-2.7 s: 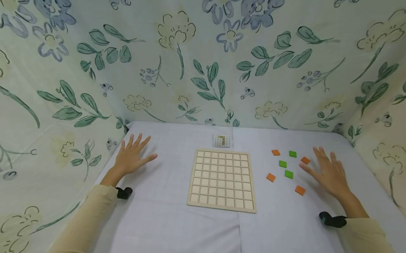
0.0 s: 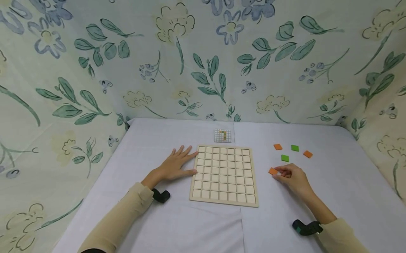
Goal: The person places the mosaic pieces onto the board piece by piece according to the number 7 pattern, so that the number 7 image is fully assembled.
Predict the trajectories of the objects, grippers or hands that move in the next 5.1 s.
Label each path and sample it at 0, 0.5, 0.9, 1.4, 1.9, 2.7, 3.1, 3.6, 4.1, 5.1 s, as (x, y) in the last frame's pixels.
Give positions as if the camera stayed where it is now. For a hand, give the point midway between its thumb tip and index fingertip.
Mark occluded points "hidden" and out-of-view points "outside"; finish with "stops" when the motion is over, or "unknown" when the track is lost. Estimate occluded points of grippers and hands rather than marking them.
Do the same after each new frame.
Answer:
orange square mosaic tile: (273, 171) (273, 169) (268, 161) (250, 153) (229, 150) (215, 154) stops
right hand: (280, 174) (280, 171) (275, 162) (256, 155) (233, 152) (219, 155) (219, 157) (220, 156) (233, 148) (287, 157)

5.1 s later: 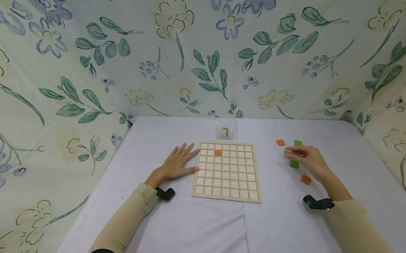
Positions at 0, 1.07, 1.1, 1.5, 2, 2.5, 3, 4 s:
green square mosaic tile: (294, 164) (294, 164) (294, 164) (294, 163) (294, 163) (292, 158) (286, 152) (260, 146)
right hand: (290, 153) (299, 165) (299, 165) (300, 166) (300, 164) (298, 160) (291, 155) (264, 148)

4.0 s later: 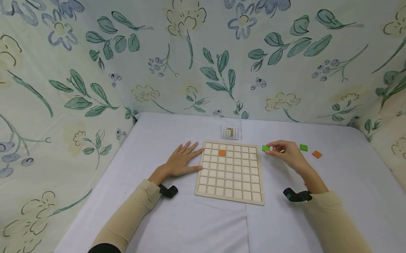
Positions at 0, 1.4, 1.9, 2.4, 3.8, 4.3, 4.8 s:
green square mosaic tile: (266, 148) (232, 151) (230, 152) stops
right hand: (270, 150) (235, 152) (233, 154) (233, 154) (250, 148) (273, 154) (297, 163)

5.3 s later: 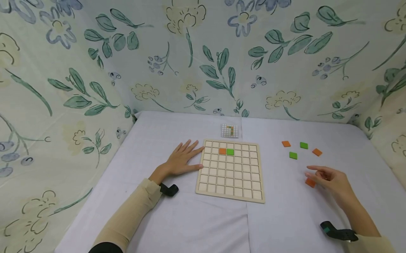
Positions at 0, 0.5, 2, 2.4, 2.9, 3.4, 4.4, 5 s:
orange square mosaic tile: (310, 182) (310, 182) (311, 181) (311, 181) (312, 179) (304, 168) (266, 152) (248, 149)
right hand: (313, 171) (314, 177) (315, 182) (315, 183) (314, 179) (307, 169) (268, 154) (251, 150)

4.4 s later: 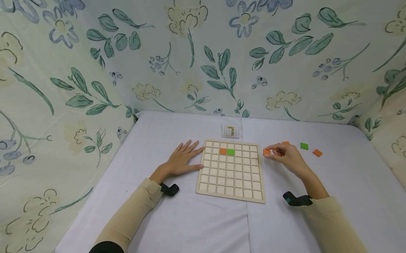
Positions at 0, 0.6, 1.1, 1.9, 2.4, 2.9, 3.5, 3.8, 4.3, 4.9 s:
orange square mosaic tile: (267, 152) (249, 149) (242, 151) (239, 152) stops
right hand: (269, 154) (252, 150) (244, 152) (240, 153) (240, 153) (241, 153) (256, 147) (269, 145) (289, 147) (297, 152)

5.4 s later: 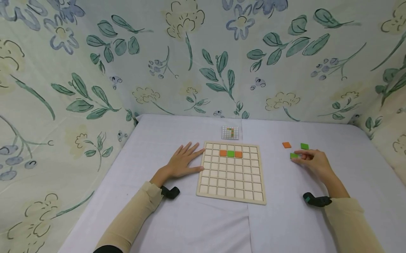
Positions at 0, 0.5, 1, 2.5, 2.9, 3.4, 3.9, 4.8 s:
green square mosaic tile: (294, 156) (294, 156) (294, 156) (265, 151) (254, 153) (244, 157) (239, 159) (239, 161)
right hand: (298, 157) (299, 158) (299, 157) (270, 154) (258, 154) (247, 158) (243, 161) (242, 162)

